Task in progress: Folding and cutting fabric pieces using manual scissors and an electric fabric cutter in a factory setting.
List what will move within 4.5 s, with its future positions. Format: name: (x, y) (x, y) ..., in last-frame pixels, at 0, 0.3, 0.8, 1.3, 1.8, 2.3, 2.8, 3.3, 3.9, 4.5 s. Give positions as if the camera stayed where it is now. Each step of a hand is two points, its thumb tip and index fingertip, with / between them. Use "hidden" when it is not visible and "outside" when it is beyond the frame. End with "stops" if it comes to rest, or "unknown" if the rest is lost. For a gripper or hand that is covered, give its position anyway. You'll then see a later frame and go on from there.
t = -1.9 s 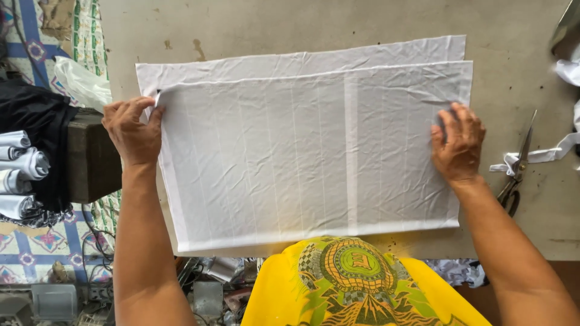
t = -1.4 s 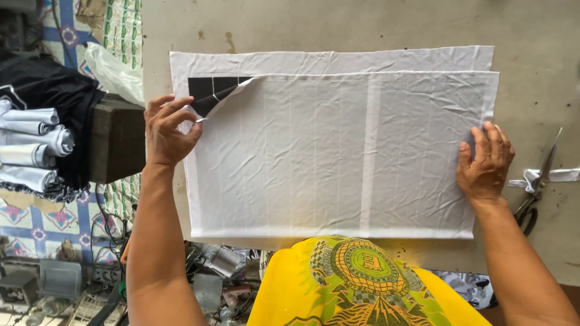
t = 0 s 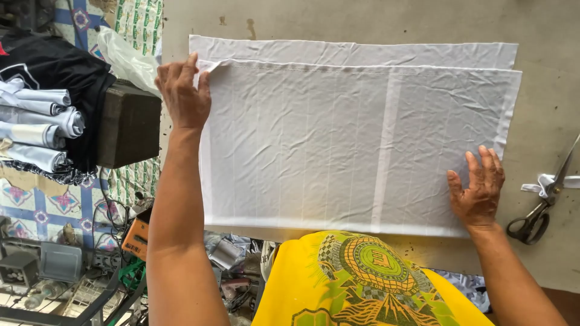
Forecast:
left hand: (207, 71)/(199, 59) (209, 72)/(207, 70) (208, 70)/(201, 61) (201, 68)/(200, 66) (200, 76)/(202, 75) (197, 70)/(190, 54) (234, 102)/(225, 91) (242, 100)/(227, 82) (239, 102)/(224, 85) (212, 64)/(205, 56)
right hand: (452, 173)/(469, 155) (451, 170)/(469, 153) (452, 170)/(470, 153) (451, 170)/(471, 153) (450, 169)/(470, 151) (451, 171)/(471, 152) (466, 152)/(488, 134) (485, 81)/(503, 59) (507, 77)/(517, 63) (487, 127)/(485, 126)

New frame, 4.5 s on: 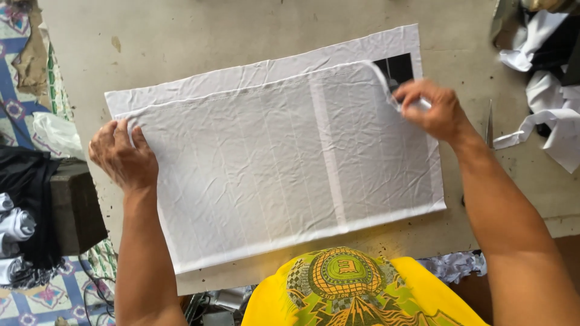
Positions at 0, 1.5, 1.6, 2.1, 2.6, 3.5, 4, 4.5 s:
large white fabric panel: (285, 150) (291, 151) (291, 150) (293, 148) (292, 140) (297, 162) (303, 161) (299, 131)
left hand: (135, 126)/(126, 121) (125, 120)/(123, 121) (150, 122)/(142, 115) (198, 129)/(172, 108) (253, 102)/(262, 78) (192, 266)/(193, 263) (173, 269)/(173, 265) (151, 160)/(151, 163)
right hand: (406, 108)/(404, 108) (439, 57)/(442, 44) (420, 69)/(419, 54) (389, 87)/(391, 73) (401, 155)/(400, 147) (441, 204)/(440, 201) (463, 194)/(459, 190) (440, 90)/(434, 87)

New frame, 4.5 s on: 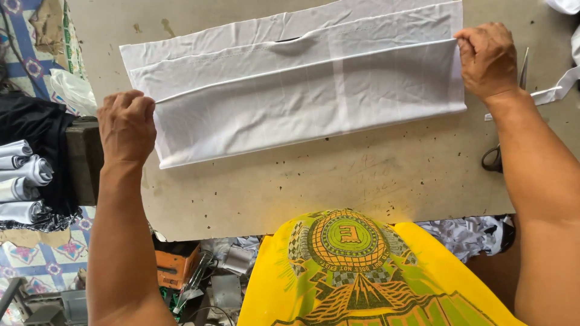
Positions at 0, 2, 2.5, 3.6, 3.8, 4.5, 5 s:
large white fabric panel: (304, 83) (291, 78) (288, 73) (282, 71) (280, 72) stops
cream electric fabric cutter: hidden outside (428, 211) (387, 188) (387, 183) (381, 168) (379, 138)
left hand: (148, 104)/(149, 108) (144, 239)/(134, 225) (299, 149)/(298, 141) (314, 132)/(314, 129) (314, 131)/(315, 130) (312, 131)/(312, 132) (311, 131)/(312, 134)
right hand: (465, 40)/(459, 38) outside (409, 252)/(426, 230) (362, 226)/(387, 198) (361, 222)/(383, 193) (355, 210)/(379, 178) (350, 187)/(362, 175)

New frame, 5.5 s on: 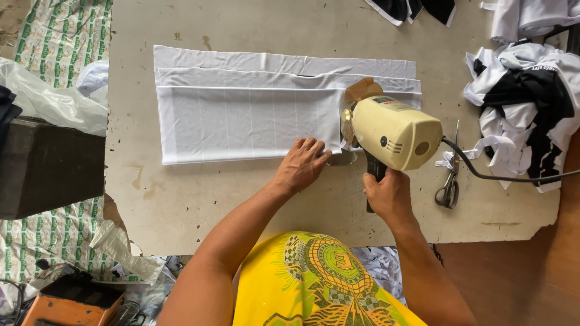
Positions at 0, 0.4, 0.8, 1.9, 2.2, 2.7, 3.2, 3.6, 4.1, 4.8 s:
large white fabric panel: (285, 107) (282, 105) (257, 105) (231, 121) stops
cream electric fabric cutter: (390, 131) (389, 104) (386, 61) (377, 208) (367, 199) (366, 190) (365, 186) (366, 179) (361, 163) (358, 133)
left hand: (325, 157)/(326, 157) (325, 158)/(325, 157) (326, 157)/(326, 155) (288, 144)/(282, 128) (296, 160)/(298, 155) (295, 161)/(303, 154) (295, 163)/(304, 154) (296, 163)/(304, 153) (299, 163)/(302, 161) (298, 162)/(301, 162)
right hand: (365, 175)/(368, 180) (368, 153)/(371, 153) (367, 112)/(371, 107) (368, 247)/(374, 227) (352, 238)/(369, 206) (351, 230)/(369, 197) (349, 227)/(367, 194) (348, 222)/(362, 201) (344, 203)/(349, 207) (343, 182)/(346, 193)

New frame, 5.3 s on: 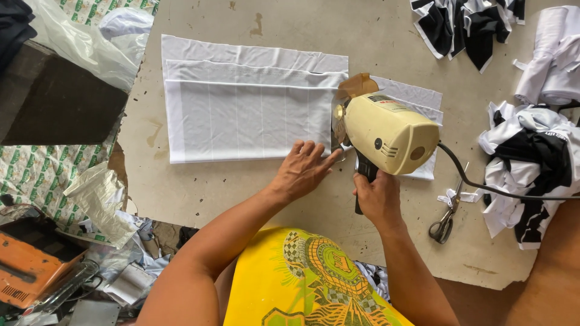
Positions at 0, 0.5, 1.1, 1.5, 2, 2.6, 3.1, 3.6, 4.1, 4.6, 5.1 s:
cream electric fabric cutter: (386, 132) (386, 124) (388, 98) (388, 66) (388, 126) (384, 229) (386, 232) (357, 220) (358, 202) (358, 194) (360, 170)
left hand: (329, 167)/(337, 153) (340, 172)/(342, 149) (340, 171)/(339, 151) (340, 172)/(340, 150) (292, 121)/(279, 87) (274, 72)/(279, 72) (284, 76)/(293, 71) (298, 161)/(298, 155) (296, 162)/(304, 154) (298, 163)/(304, 156) (298, 163)/(301, 161)
right hand: (357, 173)/(355, 187) (360, 169)/(359, 180) (362, 148)/(364, 152) (360, 119)/(364, 117) (364, 171)/(367, 172) (386, 269)/(371, 259) (378, 271)/(383, 250) (339, 255)/(347, 238) (335, 242)/(351, 222) (333, 232)/(338, 233) (336, 210)/(337, 224)

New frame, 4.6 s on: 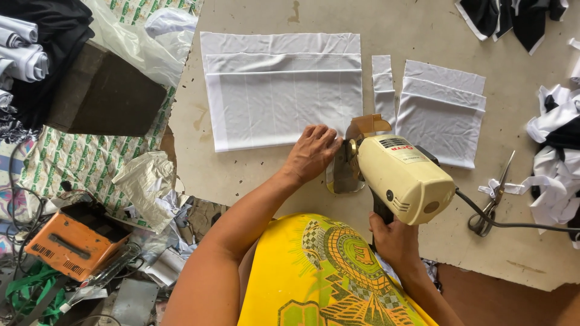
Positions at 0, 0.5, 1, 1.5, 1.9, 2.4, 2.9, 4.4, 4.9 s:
cream electric fabric cutter: (396, 176) (398, 150) (399, 127) (397, 110) (396, 104) (395, 87) (394, 68) (403, 196) (399, 171)
left hand: (333, 146)/(339, 139) (333, 146)/(336, 144) (334, 146)/(336, 144) (347, 153)/(350, 128) (350, 158)/(350, 128) (349, 159)/(348, 129) (349, 159)/(347, 129) (324, 116)/(324, 108) (327, 132)/(330, 130)
right hand: (370, 213)/(375, 215) (372, 192)/(374, 205) (374, 173)/(373, 187) (368, 159)/(367, 171) (367, 152)/(366, 164) (368, 141)/(370, 145) (367, 127)/(370, 129) (389, 232)/(394, 215) (381, 211)/(392, 191)

